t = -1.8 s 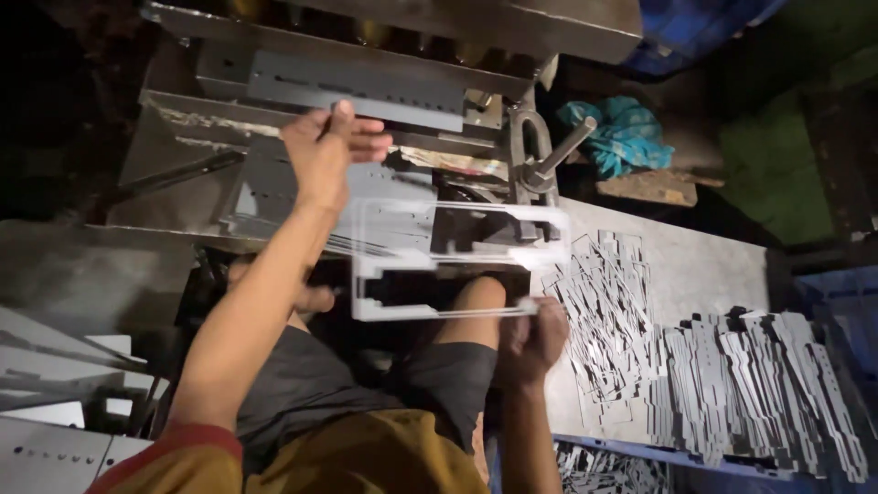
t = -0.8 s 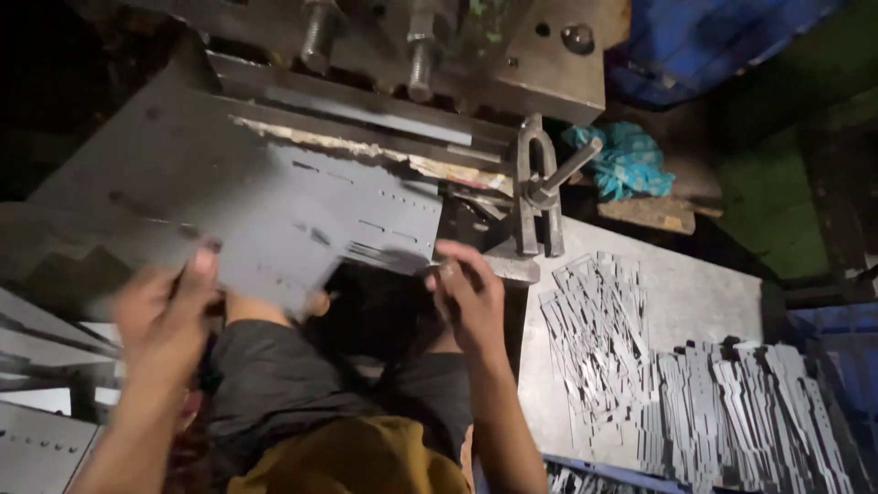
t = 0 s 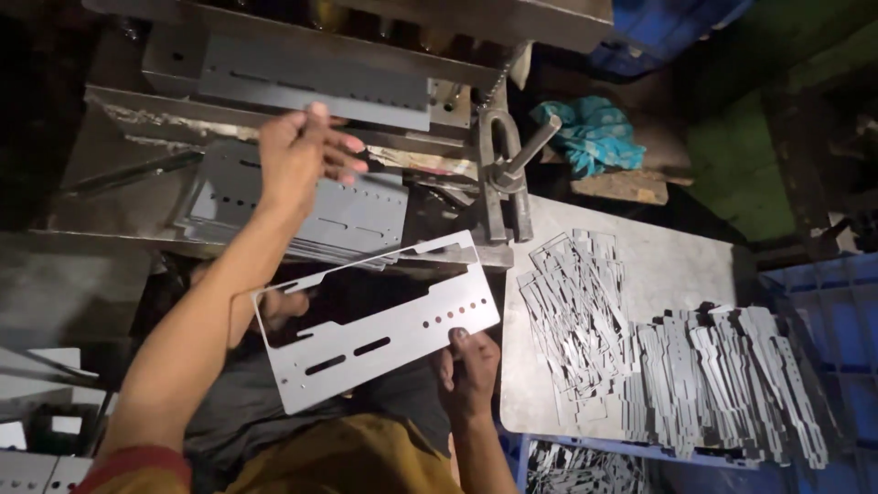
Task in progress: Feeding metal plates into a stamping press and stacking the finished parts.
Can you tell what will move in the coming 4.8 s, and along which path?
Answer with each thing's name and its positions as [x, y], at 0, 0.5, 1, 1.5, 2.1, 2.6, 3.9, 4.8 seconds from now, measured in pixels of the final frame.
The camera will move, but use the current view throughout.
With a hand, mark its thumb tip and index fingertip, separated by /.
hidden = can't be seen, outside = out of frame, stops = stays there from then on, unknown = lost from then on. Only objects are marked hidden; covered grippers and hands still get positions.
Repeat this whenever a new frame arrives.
gray slotted metal plate: [377, 322] [348, 290] [292, 87] [313, 91] [313, 91] [313, 91] [313, 91] hidden
gray slotted metal plate: [316, 85] [329, 102] [333, 156] [384, 322] [407, 310] [231, 233] [313, 101] [313, 101]
gray slotted metal plate: [302, 199] [302, 199] [302, 199] [302, 199] [302, 199] [302, 199] [302, 199] [175, 181]
left hand: [335, 108]/[352, 135] [303, 293]/[336, 257] [227, 145]/[231, 116] [329, 122]/[340, 145] [359, 304]/[397, 274] [191, 270]/[195, 228] [324, 251]/[337, 196] [173, 230]/[173, 226]
right hand: [462, 329]/[453, 345] [395, 202]/[388, 210] [422, 188]/[401, 207] [481, 334]/[456, 353] [483, 269]/[462, 277] [401, 182]/[390, 175] [453, 320]/[441, 312] [623, 382]/[594, 372]

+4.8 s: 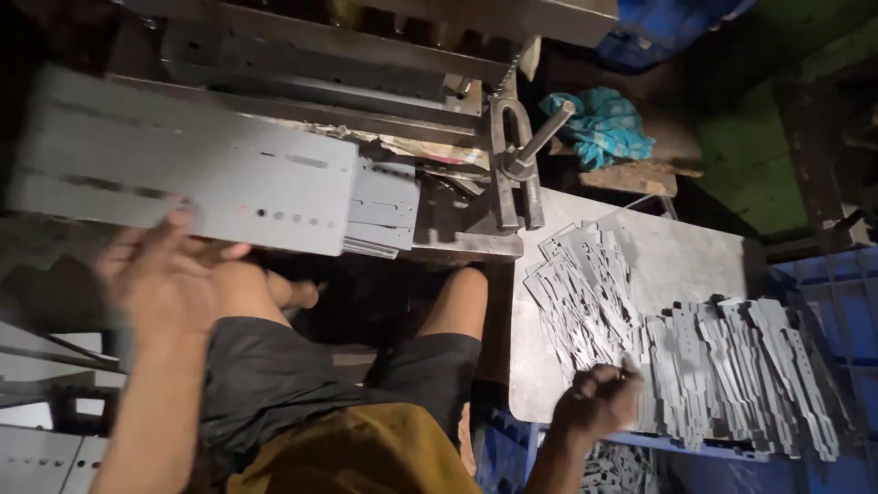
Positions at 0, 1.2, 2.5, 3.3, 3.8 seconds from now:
gray slotted metal plate: [185, 162] [334, 88] [388, 283] [341, 74] [336, 96]
gray slotted metal plate: [373, 199] [129, 148] [329, 75] [375, 317] [386, 345]
left hand: [184, 213]/[183, 210] [169, 226]/[168, 221] [330, 262]/[363, 233] [326, 88]/[341, 104] [308, 80]/[323, 92]
right hand: [633, 375]/[602, 365] [452, 280]/[432, 282] [426, 190]/[414, 201] [472, 315]/[454, 324] [482, 347]/[465, 357]

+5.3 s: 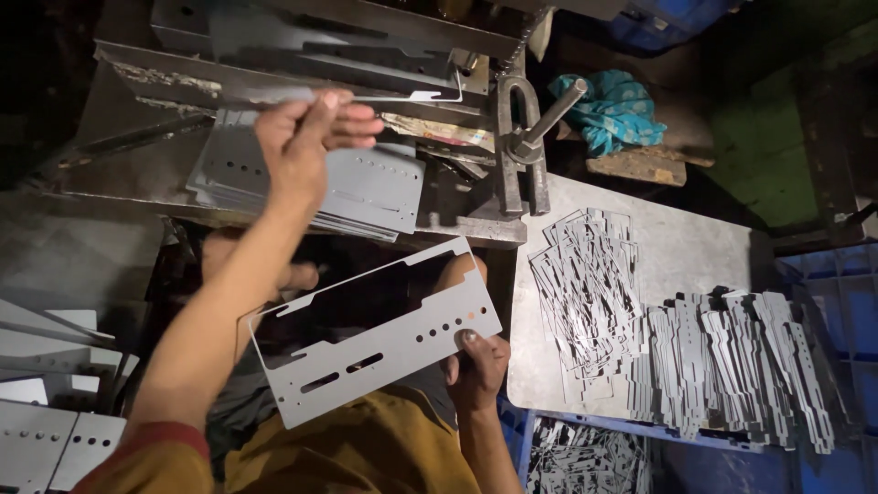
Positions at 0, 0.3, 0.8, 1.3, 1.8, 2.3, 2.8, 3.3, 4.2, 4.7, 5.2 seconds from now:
gray slotted metal plate: [343, 71] [335, 96] [318, 184] [601, 292] hidden hidden hidden hidden hidden hidden hidden
gray slotted metal plate: [376, 332] [376, 330] [382, 360] [400, 375] [373, 274] [324, 59] [323, 64] [323, 64] [547, 307] [585, 283] hidden
gray slotted metal plate: [318, 176] [318, 176] [318, 176] [318, 176] [318, 176] [318, 176] [318, 176] [123, 192] [335, 65] [335, 65] [328, 150]
gray slotted metal plate: hidden hidden hidden hidden hidden hidden hidden [321, 173] [321, 173] [209, 165] [264, 72]
left hand: [333, 95]/[355, 101] [324, 118]/[348, 115] [286, 203]/[305, 205] [484, 284]/[488, 273] [326, 254]/[365, 248] [308, 47]/[341, 78] [355, 235]/[356, 158] [217, 230]/[203, 209] [368, 154]/[364, 126] [202, 220]/[232, 192] [236, 133]/[248, 125]
right hand: [474, 336]/[458, 345] [475, 336]/[465, 351] [480, 363]/[467, 369] [494, 387]/[482, 394] [478, 272]/[455, 286] [444, 298]/[430, 310] [446, 295]/[432, 308] [444, 266]/[430, 271] [614, 380]/[587, 379] [477, 290]/[472, 279] [429, 190]/[417, 228]

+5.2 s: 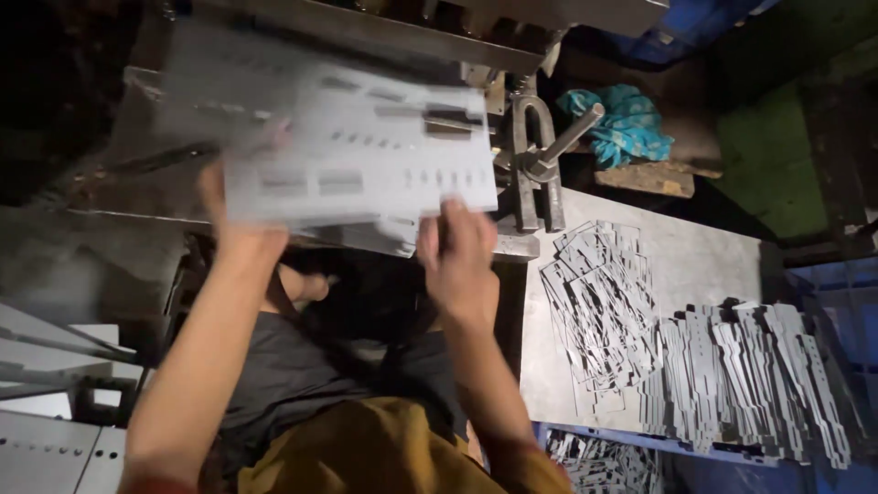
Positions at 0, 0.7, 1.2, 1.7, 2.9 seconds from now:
gray slotted metal plate: [359, 162] [423, 328] [272, 207] [350, 59] [450, 262]
gray slotted metal plate: [302, 89] [365, 64] [365, 64] [394, 283] [342, 63]
left hand: [266, 147]/[277, 139] [377, 299]/[416, 282] [245, 245]/[255, 202] [336, 70]/[356, 92] [337, 73]/[355, 92]
right hand: [451, 200]/[439, 237] [472, 259]/[456, 266] [442, 118]/[427, 119] [486, 299]/[472, 315] [541, 299]/[529, 310]

